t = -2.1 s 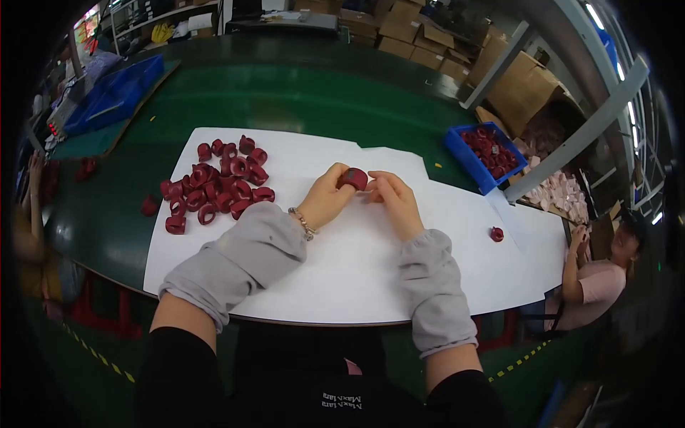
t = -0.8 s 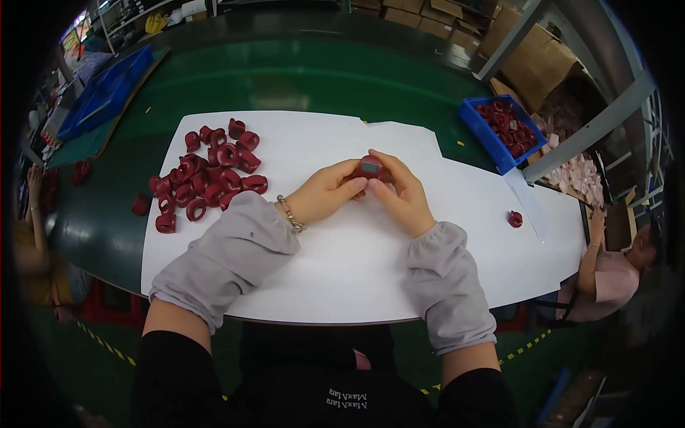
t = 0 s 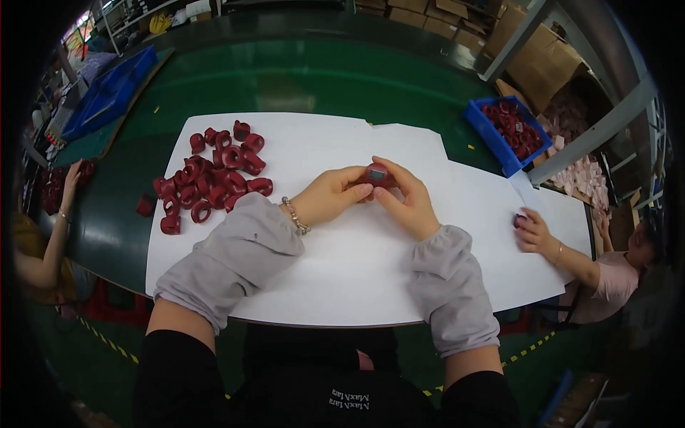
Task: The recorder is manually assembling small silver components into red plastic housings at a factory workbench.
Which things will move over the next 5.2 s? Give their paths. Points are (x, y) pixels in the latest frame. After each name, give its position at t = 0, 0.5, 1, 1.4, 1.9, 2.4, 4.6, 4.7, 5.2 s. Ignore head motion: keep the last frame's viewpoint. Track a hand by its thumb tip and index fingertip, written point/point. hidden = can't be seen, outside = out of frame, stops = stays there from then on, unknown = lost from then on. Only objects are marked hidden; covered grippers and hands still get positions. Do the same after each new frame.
red ring-shaped plastic housing with small display: (377, 174) (375, 179) (378, 180) (377, 181) (385, 180) (396, 184) (486, 187) stops
red ring-shaped plastic housing with small display: hidden hidden hidden hidden hidden hidden (382, 181) (383, 182) (397, 178)
left hand: (367, 189)/(379, 176) (366, 192)/(378, 183) (369, 192)/(380, 184) (367, 191)/(379, 185) (375, 191)/(385, 187) (386, 197)/(389, 198) (375, 171)/(377, 156) (375, 172)/(378, 158) (383, 186)/(381, 178)
right hand: (379, 192)/(375, 161) (377, 197)/(373, 165) (378, 197)/(374, 166) (379, 197)/(372, 169) (379, 201)/(378, 169) (388, 199)/(387, 173) (390, 194)/(387, 166) (391, 193)/(389, 165) (394, 186)/(395, 168)

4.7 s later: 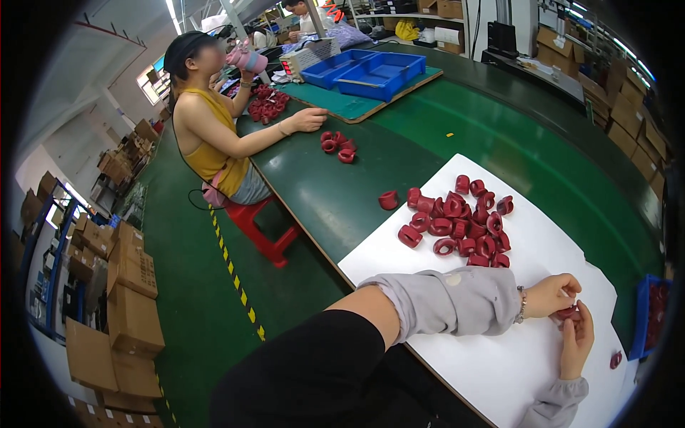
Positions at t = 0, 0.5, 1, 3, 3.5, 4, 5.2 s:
left hand: (570, 301)/(577, 291) (570, 317)/(572, 310) (571, 320)/(573, 317) (562, 315)/(570, 313) stops

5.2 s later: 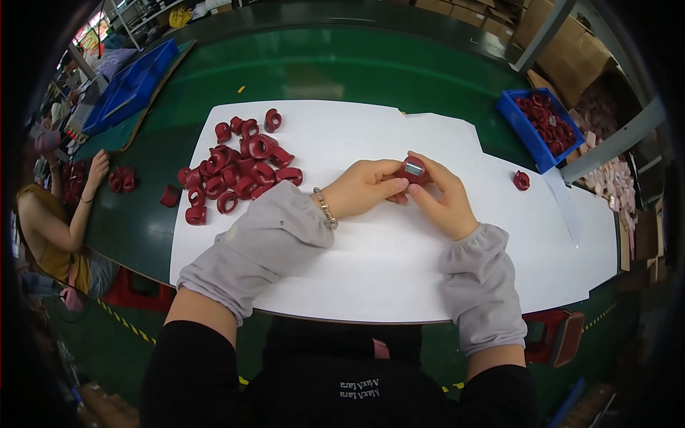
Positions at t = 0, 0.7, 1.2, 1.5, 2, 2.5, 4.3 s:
left hand: (404, 182)/(415, 175) (407, 185)/(418, 177) (406, 184)/(418, 178) (405, 185)/(417, 180) (402, 180)/(412, 176) (399, 179)/(402, 174) (412, 191)/(416, 151)
right hand: (415, 189)/(410, 156) (419, 190)/(413, 162) (417, 188)/(413, 164) (418, 191)/(412, 164) (415, 188)/(409, 166) (454, 150)/(450, 137) (422, 170)/(414, 161)

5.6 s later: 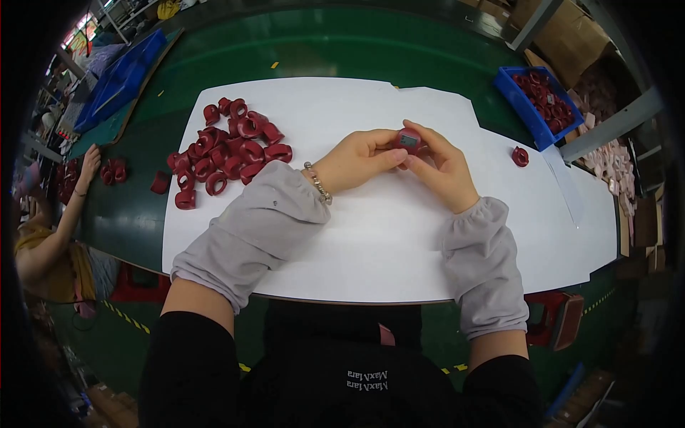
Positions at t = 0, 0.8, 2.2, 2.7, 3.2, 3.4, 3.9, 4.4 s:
left hand: (402, 154)/(412, 144) (403, 158)/(411, 152) (410, 163)/(418, 156) stops

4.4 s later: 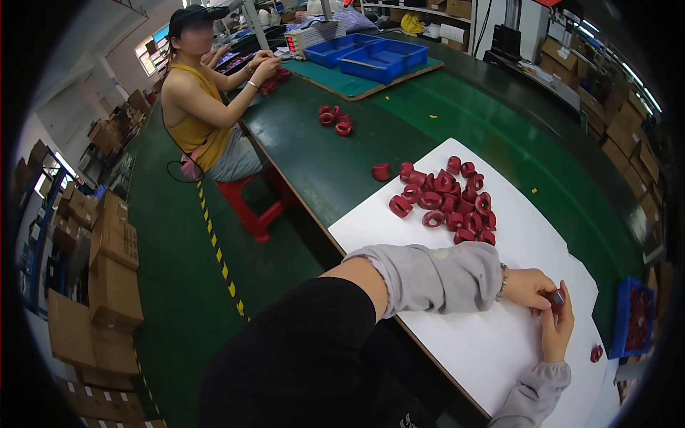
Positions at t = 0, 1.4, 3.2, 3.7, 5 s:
right hand: (549, 305)/(560, 282) (548, 305)/(558, 283) (545, 311)/(563, 281) (542, 310)/(556, 287) (573, 329)/(582, 317)

